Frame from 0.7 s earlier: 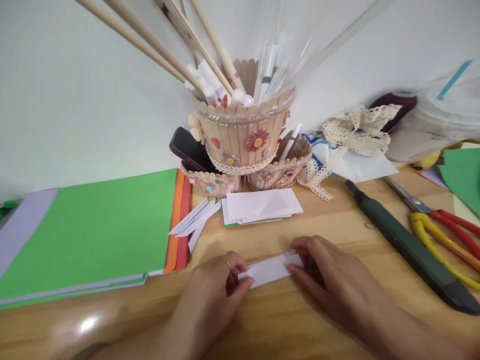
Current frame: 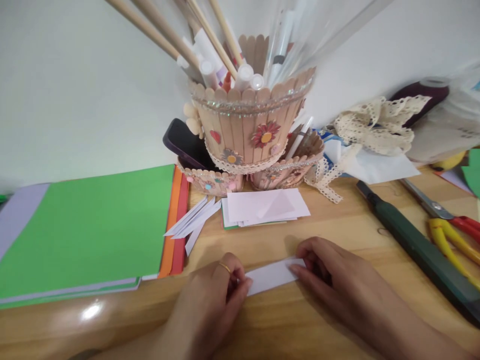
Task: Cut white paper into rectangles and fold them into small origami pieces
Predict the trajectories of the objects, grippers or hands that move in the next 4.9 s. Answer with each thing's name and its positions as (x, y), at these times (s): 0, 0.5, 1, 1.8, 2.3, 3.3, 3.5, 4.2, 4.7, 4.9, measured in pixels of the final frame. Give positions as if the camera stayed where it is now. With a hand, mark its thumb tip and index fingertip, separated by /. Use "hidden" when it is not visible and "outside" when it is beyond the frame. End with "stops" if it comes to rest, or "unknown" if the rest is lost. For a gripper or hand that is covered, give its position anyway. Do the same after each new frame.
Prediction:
small white origami paper: (273, 275) (272, 275) (273, 285) (272, 281) (271, 281) (266, 288) (262, 317) (279, 303) (292, 276) (290, 278)
left hand: (243, 275)/(237, 287) (241, 273)/(240, 284) (242, 288)/(244, 299) (250, 298)/(281, 282) (248, 297)/(280, 286) (229, 355)/(239, 312) (220, 358)/(230, 318) (264, 297)/(268, 290) (270, 327)/(276, 307) (268, 323)/(275, 303)
right hand: (296, 262)/(302, 265) (296, 259)/(299, 265) (297, 265)/(302, 270) (302, 258)/(296, 259) (316, 308)/(290, 288) (332, 290)/(306, 277) (334, 277)/(307, 262) outside/(291, 349) (306, 341)/(285, 327) (314, 319)/(299, 310)

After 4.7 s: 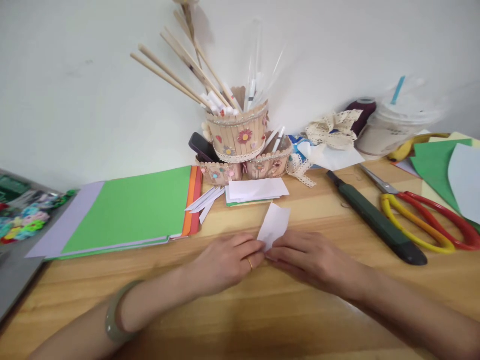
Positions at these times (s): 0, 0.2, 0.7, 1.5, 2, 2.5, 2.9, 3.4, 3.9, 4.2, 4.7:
small white origami paper: (273, 229) (272, 231) (274, 232) (272, 231) (273, 230) (270, 257) (282, 269) (286, 271) (284, 273) stops
left hand: (258, 261)/(264, 255) (256, 258)/(263, 253) (258, 259)/(260, 259) (260, 261)/(260, 265) (265, 260)/(263, 259) (253, 245)/(255, 240) (255, 255)/(259, 251) (250, 258)/(261, 249) (250, 256)/(263, 246) (259, 256)/(261, 250) (253, 256)/(264, 247)
right hand: (278, 260)/(267, 258) (285, 249)/(277, 250) (276, 249)/(276, 256) (278, 243)/(281, 254) (280, 247)/(278, 249) (275, 278)/(260, 266) (277, 252)/(269, 260) (278, 238)/(273, 237) (276, 240)/(270, 242) (275, 247)/(270, 248) (281, 249)/(271, 251)

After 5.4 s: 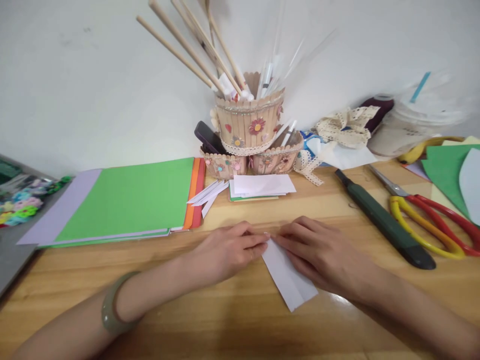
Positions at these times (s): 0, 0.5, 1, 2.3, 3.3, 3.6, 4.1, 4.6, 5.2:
small white origami paper: (288, 274) (286, 272) (272, 236) (272, 233) (283, 271) (287, 273) (283, 275) stops
left hand: (258, 251)/(269, 245) (249, 243)/(272, 247) (261, 260)/(273, 252) (261, 255)/(260, 259) (261, 251)/(263, 246) (264, 247)/(264, 245) (265, 251)/(268, 249) (262, 253)/(266, 251) (259, 252)/(266, 251)
right hand: (288, 252)/(273, 244) (313, 287)/(293, 285) (286, 276)/(272, 247) (281, 244)/(282, 252) (278, 302)/(263, 267) (281, 241)/(280, 241) (282, 249)/(279, 253) (285, 256)/(277, 252) (294, 253)/(275, 249)

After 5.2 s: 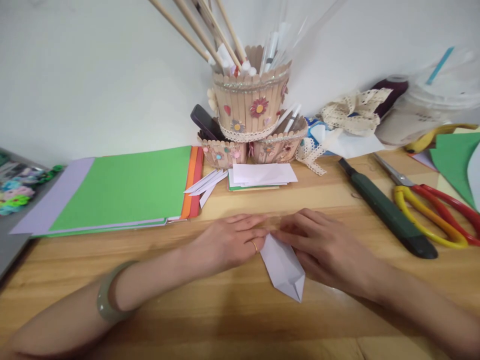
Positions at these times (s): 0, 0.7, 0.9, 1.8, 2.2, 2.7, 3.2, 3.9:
small white origami paper: (283, 266) (273, 217) (274, 224) stops
left hand: (259, 242)/(266, 241) (257, 231)/(254, 231) (258, 235)/(257, 235) (258, 233)/(258, 237) (258, 233)/(258, 236) (256, 231)/(256, 236) stops
right hand: (294, 242)/(275, 238) (301, 228)/(291, 216) (298, 230)/(281, 218) (295, 228)/(290, 235) (293, 227)/(294, 236) (291, 225)/(293, 233) (292, 225)/(293, 232) (293, 224)/(294, 228)

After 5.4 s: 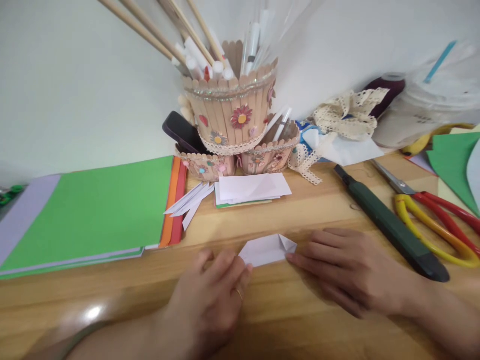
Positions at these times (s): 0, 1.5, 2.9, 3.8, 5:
left hand: (241, 282)/(253, 270) (247, 259)/(248, 258) (246, 249)/(244, 256) (237, 242)/(247, 237) (252, 261)/(254, 259)
right hand: (313, 270)/(288, 263) (292, 258)/(277, 251) (284, 245)/(285, 256) (285, 247)/(271, 247) (285, 266)/(272, 258)

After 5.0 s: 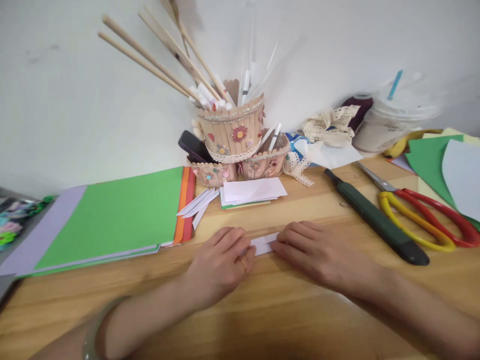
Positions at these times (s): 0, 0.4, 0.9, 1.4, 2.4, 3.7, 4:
small white origami paper: (264, 244) (261, 241) (260, 242) (262, 242) (265, 252) (201, 194) (190, 194)
left hand: (254, 251)/(256, 250) (248, 242)/(250, 248) (245, 239)/(241, 245) (245, 243)/(246, 242) (259, 252)/(263, 257) (190, 202)/(192, 205) (177, 203)/(171, 199)
right hand: (282, 254)/(272, 249) (275, 238)/(274, 245) (273, 236)/(278, 241) (277, 233)/(280, 239) (276, 250)/(281, 259) (301, 217)/(297, 222) (299, 212)/(292, 214)

